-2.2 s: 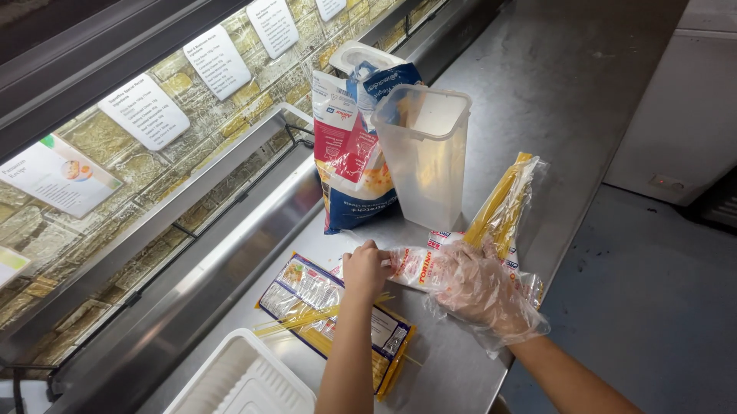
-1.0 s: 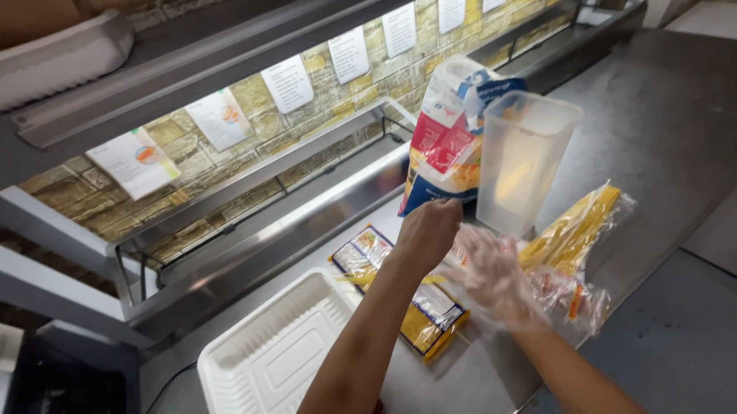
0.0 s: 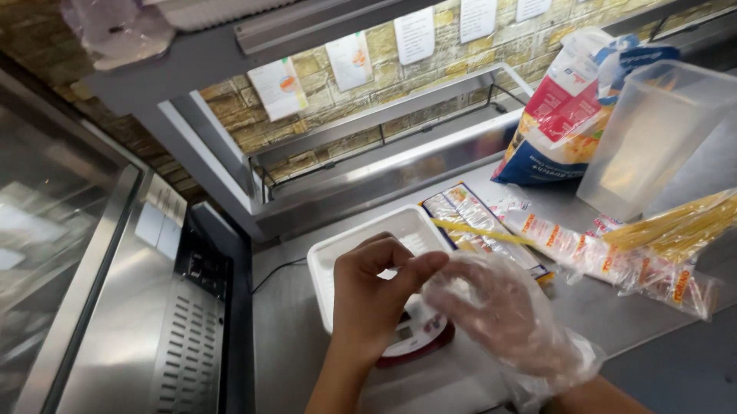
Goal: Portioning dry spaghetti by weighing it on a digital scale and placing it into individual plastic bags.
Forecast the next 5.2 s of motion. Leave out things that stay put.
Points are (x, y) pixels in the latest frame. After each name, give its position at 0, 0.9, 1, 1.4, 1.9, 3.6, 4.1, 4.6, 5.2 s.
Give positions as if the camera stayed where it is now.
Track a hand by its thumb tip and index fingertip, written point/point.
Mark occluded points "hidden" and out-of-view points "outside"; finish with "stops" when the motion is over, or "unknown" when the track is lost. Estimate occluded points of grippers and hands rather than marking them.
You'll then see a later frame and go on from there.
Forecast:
clear plastic portion bag: (435, 293) (505, 305) (515, 313) (497, 318) (471, 338) hidden hidden outside outside
left hand: (437, 252)/(413, 285) (487, 390)/(469, 359) (473, 402)/(455, 398) (398, 379)/(400, 373) (471, 413)/outside unknown
right hand: (433, 296)/(431, 271) (537, 245)/(523, 235) (606, 222)/(586, 222) (550, 235)/(563, 248) (439, 400)/(455, 403) (435, 339)/(440, 350) (447, 353)/(433, 333) (432, 340)/(431, 340) (453, 361)/(427, 330)

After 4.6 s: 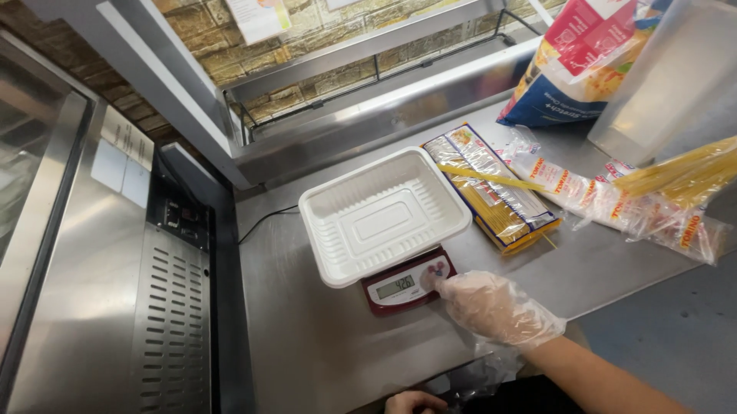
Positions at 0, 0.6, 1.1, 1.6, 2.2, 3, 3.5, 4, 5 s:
clear plastic portion bag: (484, 374) (461, 399) (441, 379) (435, 326) (469, 329) (472, 303) (367, 323) (289, 338) (387, 350)
thin bunch of spaghetti: (492, 178) (492, 178) (471, 177) (532, 146) (511, 179) hidden hidden hidden (377, 363)
left hand: (429, 405)/(444, 405) (432, 407)/(449, 402) (421, 394)/(433, 373) (441, 325)/(428, 299) (471, 319)/(465, 286) (470, 274)/(449, 231) unknown
right hand: (432, 285)/(429, 284) (451, 305)/(424, 275) (479, 181)/(487, 177) (543, 173)/(542, 161) (481, 238)/(481, 237) (513, 234)/(507, 225) (528, 234)/(532, 223) (513, 225)/(527, 217) (558, 271)/(552, 224)

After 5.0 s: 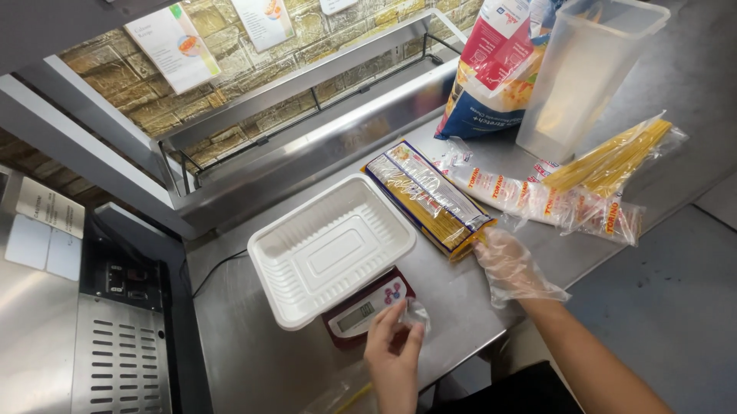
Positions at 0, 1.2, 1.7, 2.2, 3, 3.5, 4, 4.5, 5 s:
clear plastic portion bag: (357, 385) (403, 342) stops
thin bunch of spaghetti: (349, 400) (370, 370) stops
thick bundle of spaghetti: hidden (488, 263) (485, 284) (494, 309) (472, 323) (460, 322) (464, 338) (452, 342) (436, 267)
left hand: (418, 325)/(405, 301) (480, 247)/(492, 262) (482, 254)/(492, 274) (496, 277)/(503, 299) (460, 340)/(488, 342) (428, 347)/(445, 344) (416, 380)/(434, 374) (394, 395)/(414, 394) (422, 329)/(414, 309)
right hand: (510, 275)/(498, 230) (549, 273)/(538, 271) (472, 230)/(469, 267) (452, 237)/(464, 243) (470, 257)/(474, 270) (466, 260)/(468, 275) (470, 286)/(466, 301) (451, 309)/(449, 335) (420, 268)/(428, 285)

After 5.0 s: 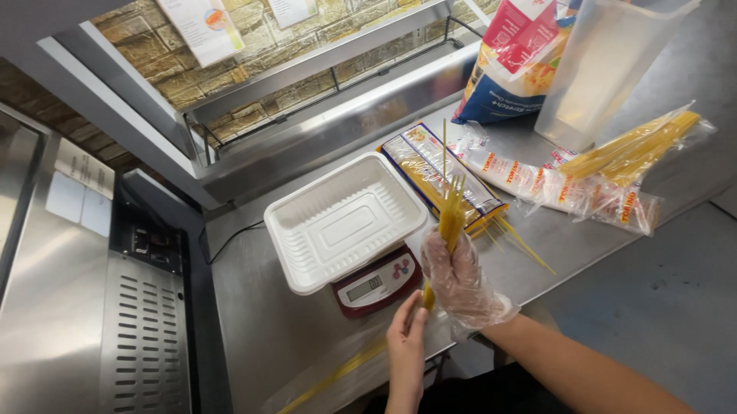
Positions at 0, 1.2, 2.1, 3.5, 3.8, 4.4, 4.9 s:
clear plastic portion bag: (346, 370) (346, 370) (346, 370) (350, 375) (346, 374) (331, 338) (302, 344)
thick bundle of spaghetti: (442, 247) hidden (502, 229) (521, 223) (474, 221) (333, 205) (315, 323)
left hand: (424, 308)/(418, 290) (436, 200)/(448, 203) (419, 245)/(414, 233) (436, 295)/(439, 296) (434, 280)/(436, 283) (290, 248)/(297, 247) (227, 266)/(237, 259)
right hand: (425, 244)/(431, 261) (414, 262)/(407, 258) (472, 205)/(482, 236) (519, 168)/(526, 221) (440, 193)/(458, 215) (264, 204)/(303, 247) (254, 283)/(250, 289)

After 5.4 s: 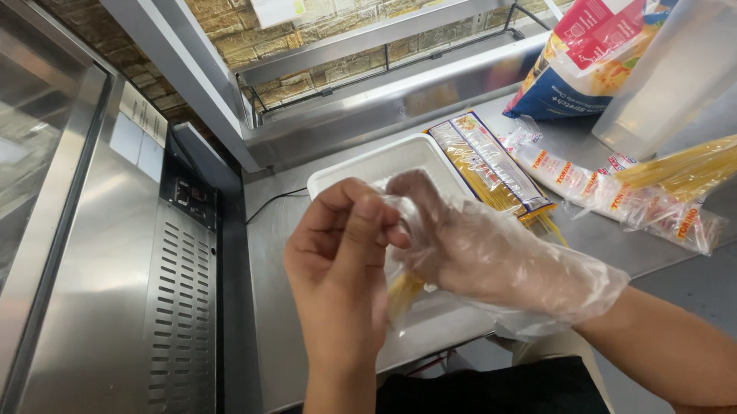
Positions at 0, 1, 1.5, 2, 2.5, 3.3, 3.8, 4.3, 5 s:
clear plastic portion bag: (403, 282) (424, 162) (426, 191) (434, 192) (434, 192) (434, 192) (423, 199) (419, 170) (701, 180)
thick bundle of spaghetti: (404, 287) (414, 171) (416, 197) (417, 201) (417, 201) (417, 201) (413, 203) (400, 173) (701, 175)
left hand: (372, 203)/(378, 206) (303, 335)/(309, 331) (340, 333)/(348, 331) (340, 336)/(346, 334) (348, 333)/(354, 332) (363, 334)/(370, 333) (368, 339)/(373, 336) (358, 337)/(360, 337) (369, 336)/(373, 335)
right hand: (401, 248)/(398, 198) (478, 121)/(491, 134) (485, 178)/(497, 172) (598, 196)/(590, 205) (548, 234)/(557, 232) (446, 197)/(449, 169) (424, 192)/(418, 194) (430, 165)/(442, 163) (722, 150)/(729, 154)

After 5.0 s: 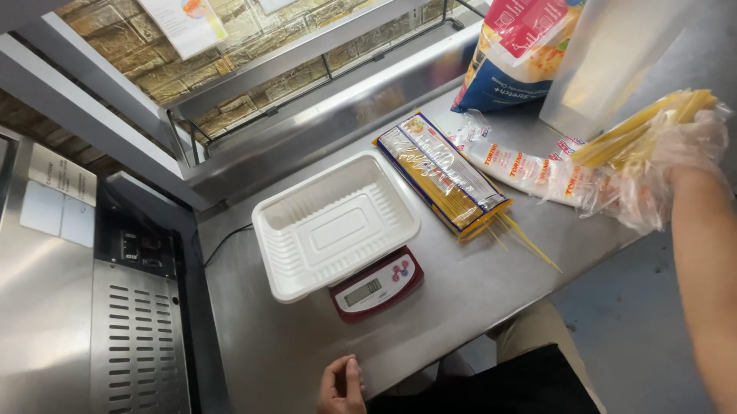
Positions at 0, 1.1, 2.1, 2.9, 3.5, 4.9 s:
Torino pack of plastic bags: (558, 179) (567, 175) (581, 193) (574, 187) (558, 180) (567, 168)
clear plastic portion bag: (656, 149) (671, 135) stops
thick bundle of spaghetti: (656, 144) (671, 135) stops
left hand: (350, 362)/(355, 360) (403, 330)/(408, 328) (493, 187)/(495, 187) (495, 154)/(494, 152) (474, 149)/(476, 146) (491, 170)/(479, 172)
right hand: (673, 116)/(680, 119) (527, 170)/(526, 173) (517, 203)/(522, 187) (490, 170)/(510, 170) (492, 166)/(497, 158) (525, 176)/(543, 161)

